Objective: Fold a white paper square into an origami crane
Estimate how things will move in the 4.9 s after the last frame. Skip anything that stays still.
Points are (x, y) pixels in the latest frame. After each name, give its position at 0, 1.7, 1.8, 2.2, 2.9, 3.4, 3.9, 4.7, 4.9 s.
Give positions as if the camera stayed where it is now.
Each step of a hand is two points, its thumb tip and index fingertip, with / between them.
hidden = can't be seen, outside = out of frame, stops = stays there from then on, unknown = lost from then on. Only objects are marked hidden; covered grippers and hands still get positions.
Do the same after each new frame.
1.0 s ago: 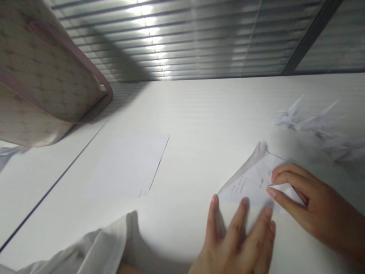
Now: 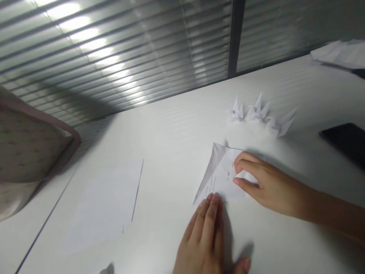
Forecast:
white origami paper being folded: (224, 175) (222, 176) (221, 174) (216, 197) (217, 199) (217, 188) (221, 190) (227, 205) (228, 207)
right hand: (237, 177)/(238, 179) (235, 179)/(236, 180) (235, 179)/(237, 182) (246, 175)/(247, 179) (246, 171)/(243, 168) (250, 163)/(244, 159) (244, 176)/(238, 164) (246, 190)/(236, 170) (251, 197)/(239, 177)

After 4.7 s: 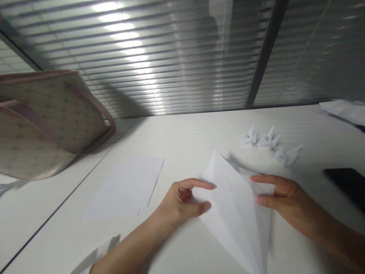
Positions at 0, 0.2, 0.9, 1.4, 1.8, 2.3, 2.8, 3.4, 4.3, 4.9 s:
white origami paper being folded: (237, 205) (237, 206) (234, 224) (239, 232) (241, 209) (239, 204) (237, 198) (240, 198) (242, 214) (244, 205)
left hand: (214, 207)/(212, 191) (217, 214)/(213, 197) (228, 228)/(227, 191) (233, 233)/(232, 194) (223, 214)/(201, 167) (235, 215)/(228, 192) (229, 209)/(224, 186) (233, 214)/(233, 199) (232, 214)/(230, 205) (224, 224)/(233, 221)
right hand: (254, 197)/(246, 181) (258, 203)/(248, 187) (254, 253)/(235, 207) (251, 270)/(230, 222) (243, 210)/(236, 193) (245, 209)/(237, 194) (244, 209)/(238, 198) (242, 210)/(235, 200) (244, 209)/(238, 215) (253, 222)/(244, 215)

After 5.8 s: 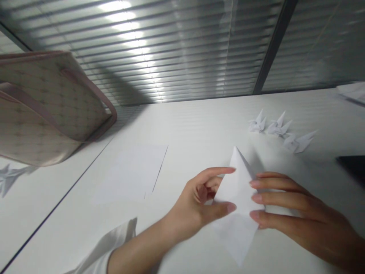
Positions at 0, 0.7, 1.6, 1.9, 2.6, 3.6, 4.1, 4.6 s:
white origami paper being folded: (238, 204) (236, 203) (253, 213) (256, 221) (258, 204) (254, 231) (246, 211) (247, 205)
left hand: (239, 213)/(235, 173) (232, 204)/(241, 190) (243, 203)/(241, 203) (246, 207)/(245, 210) (239, 197)/(244, 196) (231, 204)/(235, 217) unknown
right hand: (260, 215)/(253, 221) (267, 210)/(250, 212) (256, 198)/(256, 202) (256, 200)/(257, 211) (283, 191)/(260, 179) (302, 240)/(260, 223) (283, 182)/(258, 216) (271, 223)/(242, 213)

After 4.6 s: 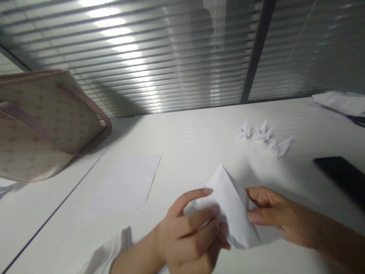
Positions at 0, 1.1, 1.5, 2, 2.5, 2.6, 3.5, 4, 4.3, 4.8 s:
white origami paper being folded: (231, 209) (235, 189) (233, 185) (232, 180) (234, 177) (234, 177) (229, 179) (228, 180) (229, 180) (228, 176)
left hand: (220, 227)/(219, 242) (219, 205)/(222, 205) (219, 209)/(224, 208) (218, 204)/(224, 201) (226, 200)/(223, 180) (226, 199)/(221, 178) (222, 190)/(219, 181) (221, 191)/(219, 182) (221, 190)/(219, 185) (215, 191)/(218, 189)
right hand: (250, 223)/(228, 216) (235, 206)/(229, 161) (234, 209)/(235, 156) (233, 202)/(230, 176) (233, 198)/(226, 180) (232, 198)/(226, 180) (236, 189)/(230, 180) (237, 189)/(229, 181) (237, 187)/(229, 182) (237, 187)/(231, 183)

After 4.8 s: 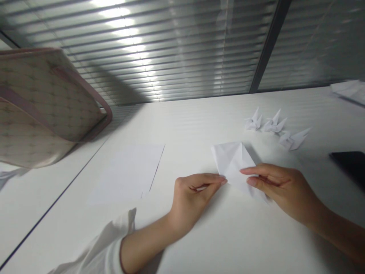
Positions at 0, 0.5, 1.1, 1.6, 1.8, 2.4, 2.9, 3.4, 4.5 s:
white origami paper being folded: (237, 167) (238, 168) (245, 176) (250, 189) (246, 188) (250, 175) (230, 174) (227, 190) (236, 204)
left hand: (222, 182)/(226, 181) (231, 186)/(228, 172) (231, 186)/(226, 168) (231, 186)/(235, 188) (231, 188)/(236, 189) (233, 200)/(248, 195) (233, 204)/(249, 209) (231, 193)/(242, 188) (236, 202)/(244, 206)
right hand: (246, 179)/(239, 175) (248, 182)/(241, 176) (249, 187)/(237, 163) (249, 183)/(239, 164) (246, 183)/(240, 163) (255, 191)/(245, 190) (257, 196)/(249, 198) (255, 198)/(247, 198) (263, 202)/(250, 210)

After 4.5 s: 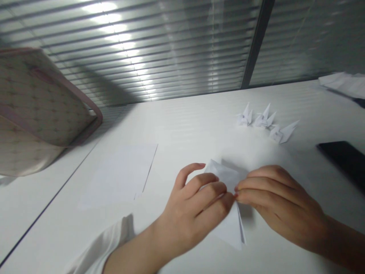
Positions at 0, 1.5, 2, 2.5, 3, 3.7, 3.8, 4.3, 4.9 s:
white origami paper being folded: (225, 199) (238, 236) (237, 205) (234, 172) (230, 183) (230, 194) (230, 198) (227, 206) (234, 220)
left hand: (224, 198)/(233, 201) (228, 198)/(237, 206) (247, 236)/(232, 210) (218, 201)/(226, 207) (216, 198)/(213, 173) (229, 188)/(234, 183) (228, 186)/(236, 190) (220, 178)/(220, 203) (226, 182)/(219, 208)
right hand: (251, 196)/(239, 204) (239, 193)/(239, 202) (252, 189)/(246, 194) (240, 201)/(236, 187) (250, 194)/(230, 192) (238, 178)/(238, 169) (237, 177)/(238, 180) (236, 185)/(232, 189) (232, 191)/(236, 203)

